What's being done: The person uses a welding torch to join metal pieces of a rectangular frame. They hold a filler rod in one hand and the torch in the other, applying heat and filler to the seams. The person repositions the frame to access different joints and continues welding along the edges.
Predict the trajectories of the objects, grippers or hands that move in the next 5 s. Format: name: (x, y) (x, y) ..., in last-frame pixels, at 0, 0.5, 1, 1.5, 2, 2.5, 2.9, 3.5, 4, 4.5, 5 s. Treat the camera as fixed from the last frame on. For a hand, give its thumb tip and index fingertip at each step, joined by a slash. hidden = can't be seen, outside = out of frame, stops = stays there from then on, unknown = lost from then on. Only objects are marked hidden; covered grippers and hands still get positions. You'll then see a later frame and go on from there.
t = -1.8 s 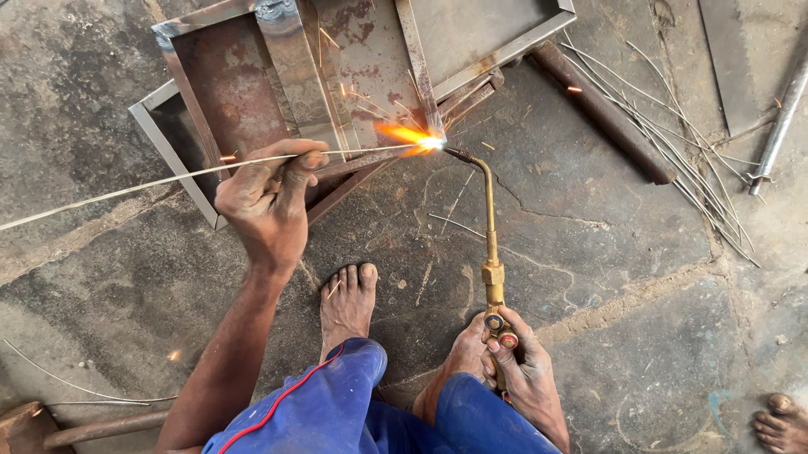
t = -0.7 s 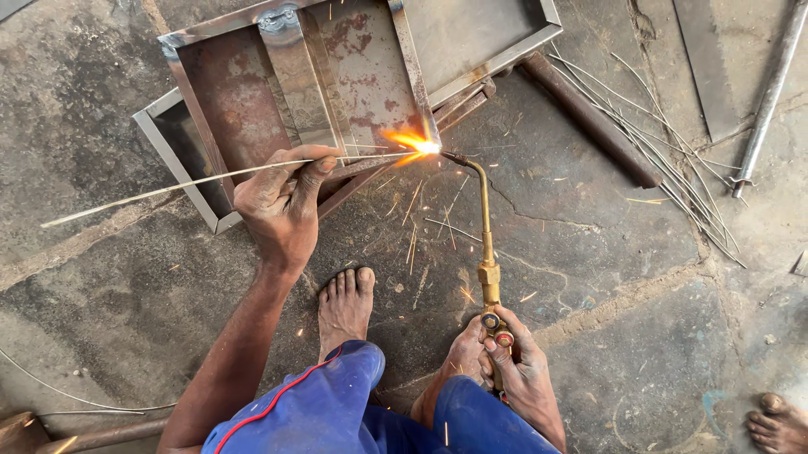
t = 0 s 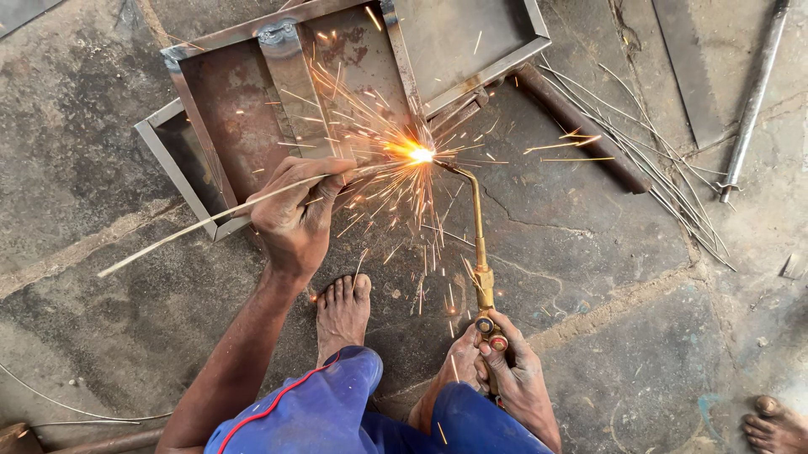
brass welding torch: (484, 277) (486, 277) (627, 247) (508, 252) (504, 267) (489, 274) (489, 272) (490, 275) (490, 271) stops
thin metal filler rod: (252, 202) (248, 203) (103, 355) (156, 375) (128, 365) (115, 316) (125, 316) (128, 312) (118, 324) (97, 317) (104, 311)
left hand: (347, 175)/(344, 163) (333, 170)/(332, 165) (152, 282)/(158, 256) (152, 398)/(150, 377) (113, 382)/(136, 357) (101, 337)/(130, 317) (106, 339)/(135, 321) (110, 332)/(136, 314) (129, 319)/(143, 294) (111, 309)/(119, 296) (100, 316)/(113, 300)
right hand: (483, 349)/(489, 313) (491, 347)/(495, 313) (597, 332)/(599, 292) (515, 324)/(511, 293) (501, 340)/(507, 298) (482, 347)/(494, 307) (482, 346)/(493, 307) (483, 349)/(493, 310) (484, 347)/(494, 305) (484, 339)/(495, 297) (481, 338)/(494, 296)

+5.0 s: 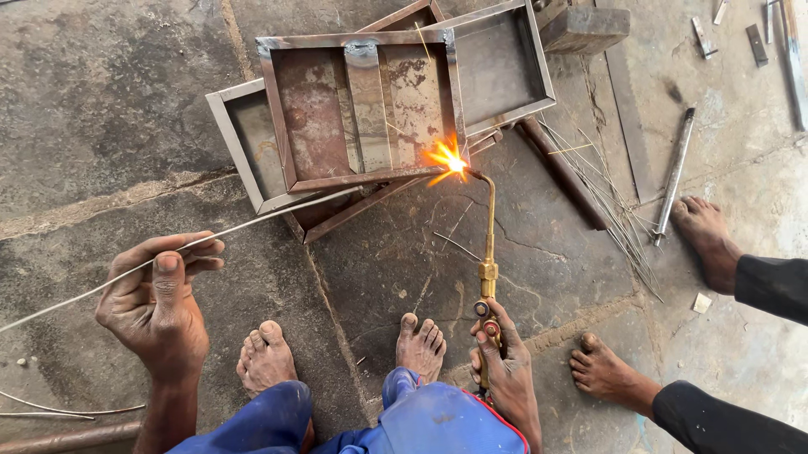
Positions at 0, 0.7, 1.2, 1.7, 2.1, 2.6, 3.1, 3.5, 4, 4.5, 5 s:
brass welding torch: (489, 271) (519, 284) (519, 288) (507, 282) (502, 279) (505, 281) (502, 279) (501, 278) (500, 277) (498, 276) (501, 283)
thin metal filler rod: (170, 251) (262, 248) (345, 214) (338, 214) (341, 211) (337, 209) (338, 207) (340, 208) (337, 209) (337, 210) (366, 236)
left hand: (170, 254)/(178, 244) (283, 236)/(288, 222) (360, 208)/(364, 197) (345, 215)/(346, 204) (344, 213)/(346, 203) (340, 212)/(342, 203) (342, 211)/(344, 202) (342, 212)/(344, 202) (341, 213)/(343, 203) (342, 213)/(344, 203) (366, 238)/(374, 231)
right hand: (481, 334)/(490, 300) (508, 355)/(521, 316) (512, 359)/(525, 320) (505, 348)/(511, 313) (503, 346)/(508, 309) (505, 348)/(510, 311) (503, 347)/(507, 311) (502, 343)/(506, 307) (502, 342)/(506, 306) (500, 342)/(503, 306) (502, 349)/(506, 312)

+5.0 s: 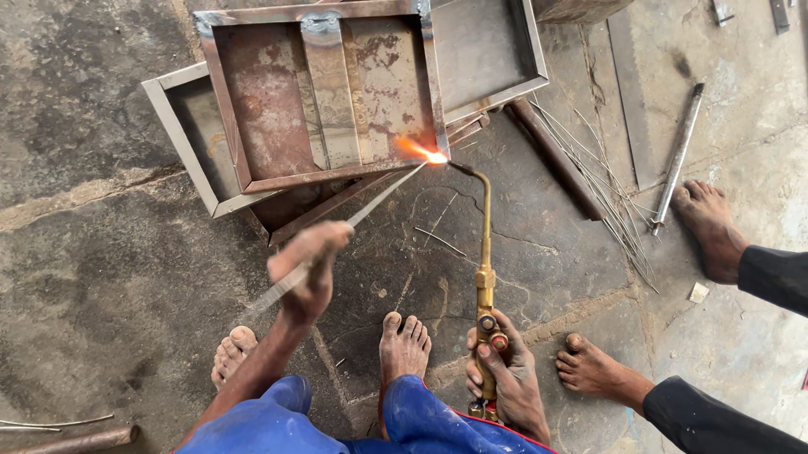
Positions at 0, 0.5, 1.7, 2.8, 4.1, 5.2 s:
brass welding torch: (485, 279) (483, 285) (486, 270) (507, 281) (532, 283) (548, 286)
thin metal filler rod: (335, 236) (335, 257) (418, 242) (427, 245) (425, 224) (220, 105)
left hand: (335, 238)/(343, 230) (347, 241)/(354, 233) (412, 293)/(411, 293) (404, 303)/(408, 302) (388, 285)/(397, 282) (305, 123)/(330, 124)
right hand: (485, 349)/(491, 310) (483, 353)/(490, 314) (489, 341)/(492, 300) (503, 355)/(510, 314) (530, 364)/(542, 320) (536, 364)/(559, 313)

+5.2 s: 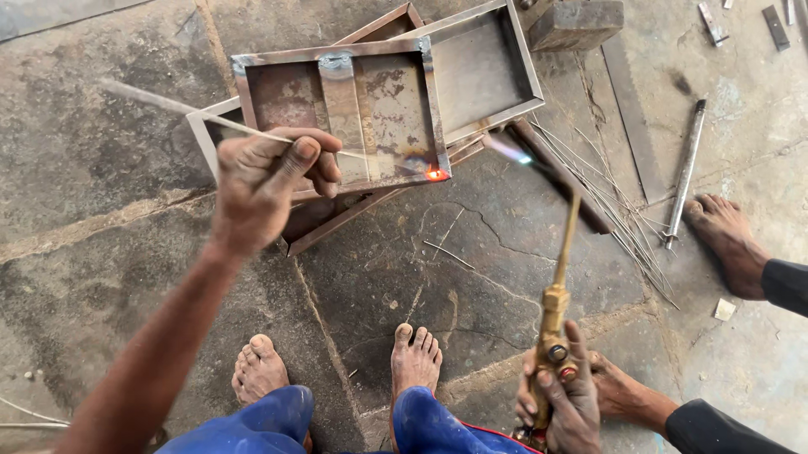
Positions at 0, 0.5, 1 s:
brass welding torch: (554, 299) (501, 300) (495, 297)
thin metal filler rod: (246, 130) (301, 152) (300, 141)
left hand: (317, 144)/(338, 145) (330, 162)/(349, 161) (326, 149)/(343, 150)
right hand: (544, 377)/(567, 326) (503, 373)/(513, 327) (498, 366)/(501, 325)

